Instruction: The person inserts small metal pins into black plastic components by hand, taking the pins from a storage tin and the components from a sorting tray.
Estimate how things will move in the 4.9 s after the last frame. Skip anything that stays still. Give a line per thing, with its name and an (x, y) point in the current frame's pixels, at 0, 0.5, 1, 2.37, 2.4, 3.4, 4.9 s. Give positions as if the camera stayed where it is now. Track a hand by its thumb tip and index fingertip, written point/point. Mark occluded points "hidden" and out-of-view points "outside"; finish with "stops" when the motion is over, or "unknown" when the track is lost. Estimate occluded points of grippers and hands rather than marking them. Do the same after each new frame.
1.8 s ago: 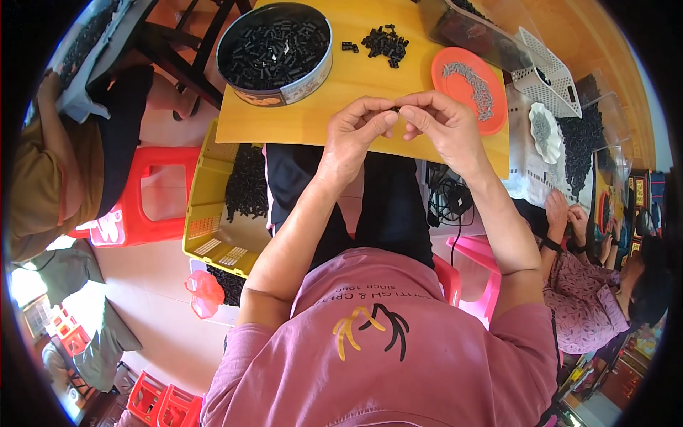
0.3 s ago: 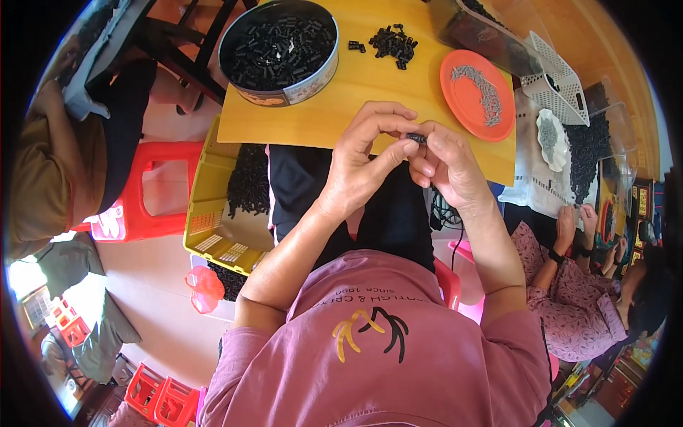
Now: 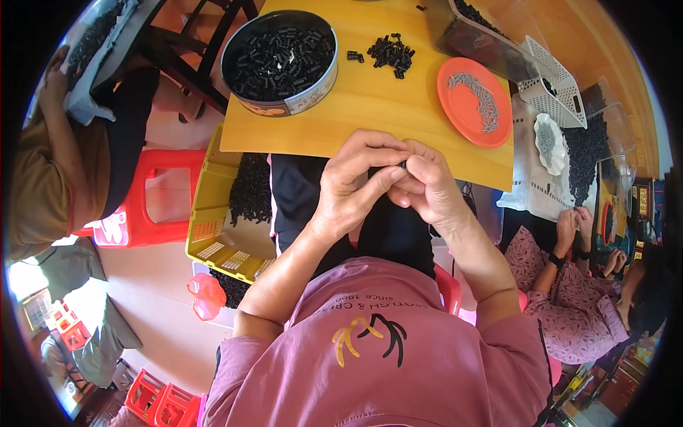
black plastic barrel: (399, 75) (399, 75) (393, 71) (382, 98) (382, 99) (382, 104) (388, 109)
left hand: (399, 174)/(404, 159) (261, 177)/(249, 164) (313, 163)/(314, 152) (380, 105)/(379, 90) (380, 105)/(379, 90) (373, 103)/(373, 98) (368, 115)/(368, 105)
right hand: (411, 153)/(406, 167) (396, 95)/(400, 89) (398, 83)/(401, 78) (389, 101)/(394, 90) (390, 101)/(395, 90) (384, 105)/(382, 97) (489, 124)/(490, 121)

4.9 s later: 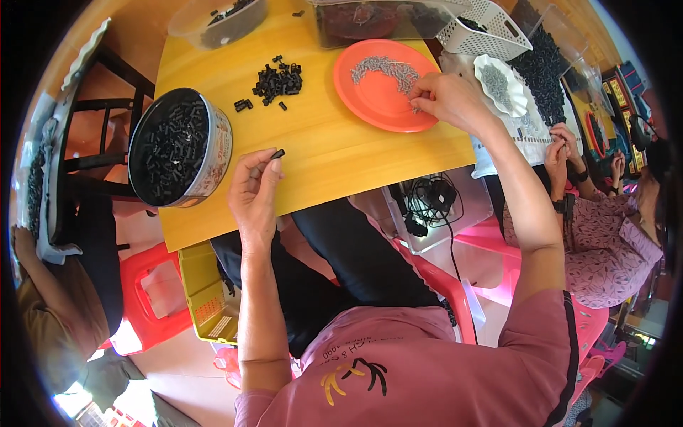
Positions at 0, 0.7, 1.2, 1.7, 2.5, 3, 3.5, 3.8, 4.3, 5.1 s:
black plastic barrel: (277, 155) (278, 155) (300, 145) (297, 151) (288, 154) (282, 155) (287, 159) (285, 162) (294, 160) (316, 181)
small black plastic insert: (283, 106) (283, 106) (283, 106) (283, 106) (277, 129) (272, 150) (283, 160) (282, 164) (298, 155) (317, 181)
small metal spring pin: hidden (392, 72) (330, 117) (298, 145) hidden hidden hidden hidden hidden hidden
left hand: (276, 162)/(272, 152) (278, 164)/(274, 152) (298, 156)/(292, 142) (296, 160)/(294, 148) unknown
right hand: (419, 100)/(419, 96) (401, 68)/(390, 70) (343, 111)/(328, 107) (306, 152)/(301, 138) (289, 107)/(284, 98) (284, 143)/(278, 137) (295, 152)/(291, 146) (291, 159)/(290, 154) (311, 139)/(303, 150) (325, 164)/(325, 182)

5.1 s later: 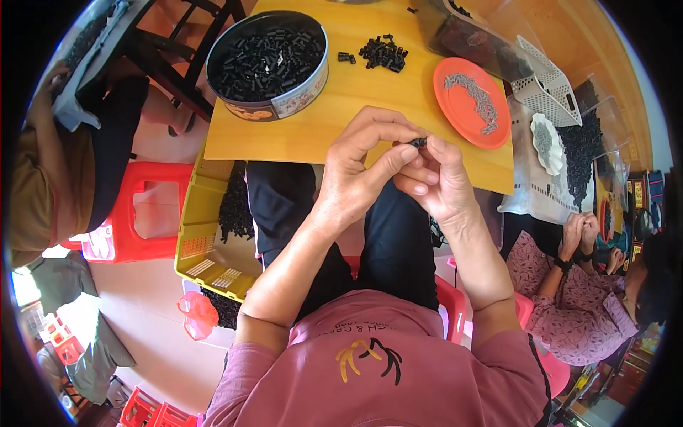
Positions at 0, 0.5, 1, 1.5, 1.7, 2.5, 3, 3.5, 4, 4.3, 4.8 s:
black plastic barrel: (416, 143) (333, 146) hidden hidden hidden hidden hidden hidden hidden hidden hidden
black plastic barrel: hidden hidden hidden (360, 91) (377, 123) (426, 154) (437, 149) (428, 153) (411, 130) stops
left hand: (411, 154)/(416, 137) (325, 156)/(325, 141) (236, 193)/(227, 177) (325, 145)/(325, 125) (367, 132)/(366, 113) (412, 151)/(417, 146) (428, 149)/(433, 141) (424, 155)/(425, 146) (408, 134)/(411, 124) stops
right hand: (432, 132)/(420, 148) (365, 124)/(357, 143) (357, 60)/(368, 58) (367, 99)/(373, 94) (383, 133)/(389, 124) (434, 161)/(430, 152) (447, 153)/(439, 147) (444, 156)/(446, 148) (473, 97)/(474, 95) (462, 101)/(467, 100) (468, 100)/(471, 98)

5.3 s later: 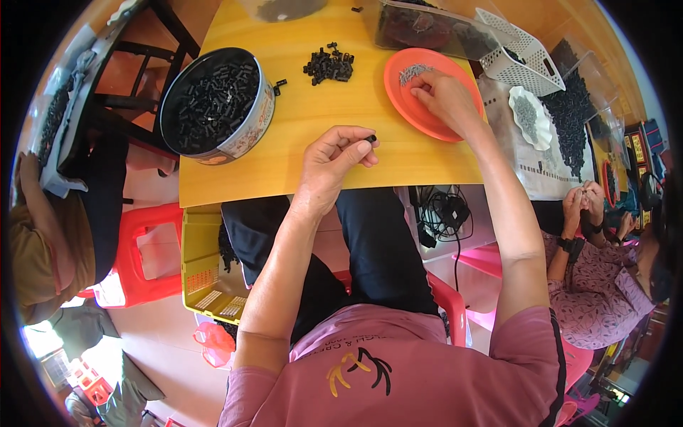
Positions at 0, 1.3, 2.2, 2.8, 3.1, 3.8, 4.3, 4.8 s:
black plastic barrel: hidden (354, 126) (354, 128) (339, 139) (340, 140) (355, 152) (349, 153) (347, 143)
small black plastic insert: hidden hidden (312, 90) (342, 115) (349, 137) (362, 150) (357, 143) (353, 136)
right hand: (417, 91)/(418, 85) (354, 107)/(358, 116) (320, 92)/(318, 82) (350, 114)/(338, 108) (360, 132)/(349, 129) (372, 151)/(350, 134) (367, 156)/(338, 138) (368, 127)/(355, 126)

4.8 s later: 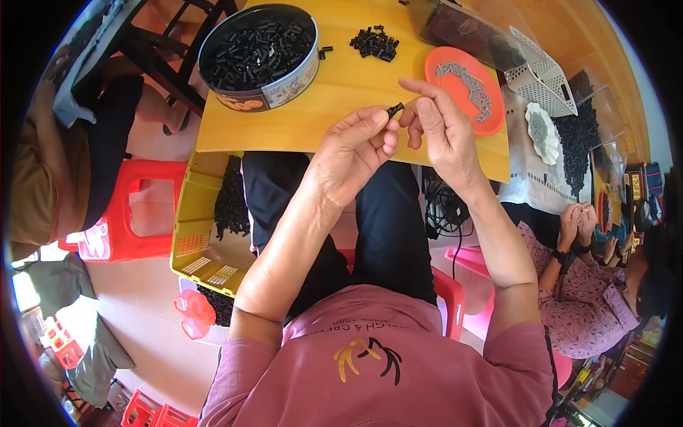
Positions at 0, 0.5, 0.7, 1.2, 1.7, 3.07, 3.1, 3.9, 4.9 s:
black plastic barrel: (393, 111) (406, 119) (409, 124) (422, 134) (419, 132) (432, 159) (429, 160) hidden hidden
small black plastic insert: (400, 106) (415, 117) (418, 121) (422, 127) (425, 132) (440, 159) (437, 159) hidden hidden
black plastic barrel: (328, 49) (328, 49) (328, 49) (328, 49) (328, 49) (328, 49) (328, 49) (328, 49) (371, 99)
left hand: (377, 112)/(387, 111) (400, 125)/(405, 112) (413, 137)/(409, 118) (418, 142)/(417, 137) (413, 143)/(410, 130) (420, 168)/(432, 149) (411, 170)/(424, 151) (269, 180)/(265, 164) (352, 117)/(351, 93)
right hand: (420, 99)/(403, 98) (417, 105)/(423, 122) (422, 108)/(429, 125) (428, 120)/(442, 136) (427, 116)/(440, 143) (452, 143)/(418, 155) (443, 150)/(415, 158) (341, 101)/(338, 104) (377, 110)/(374, 100)

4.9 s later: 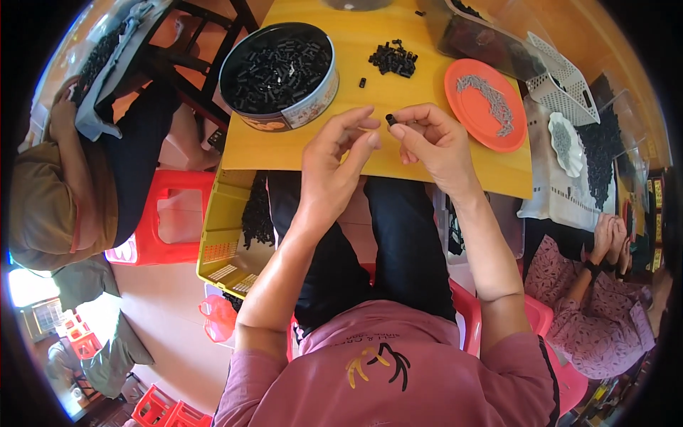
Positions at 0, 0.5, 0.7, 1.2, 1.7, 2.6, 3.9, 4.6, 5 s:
black plastic barrel: (391, 120) (402, 135) (409, 128) (413, 128) (415, 129) (419, 126) (407, 122) stops
left hand: (372, 138)/(371, 113) (401, 142)/(398, 131) (405, 137)/(404, 124) (409, 135)/(409, 126) (413, 137)/(414, 127) (416, 134)/(415, 125) (410, 131)/(410, 122) (411, 132)/(412, 123) (413, 135)/(415, 125)
right hand: (397, 130)/(394, 120) (404, 148)/(404, 140) (443, 135)/(441, 130) (491, 96)/(491, 92) (476, 106)/(479, 104) (428, 126)/(424, 122) (394, 88)/(388, 76) (401, 75)/(401, 68) (413, 73)/(413, 69)

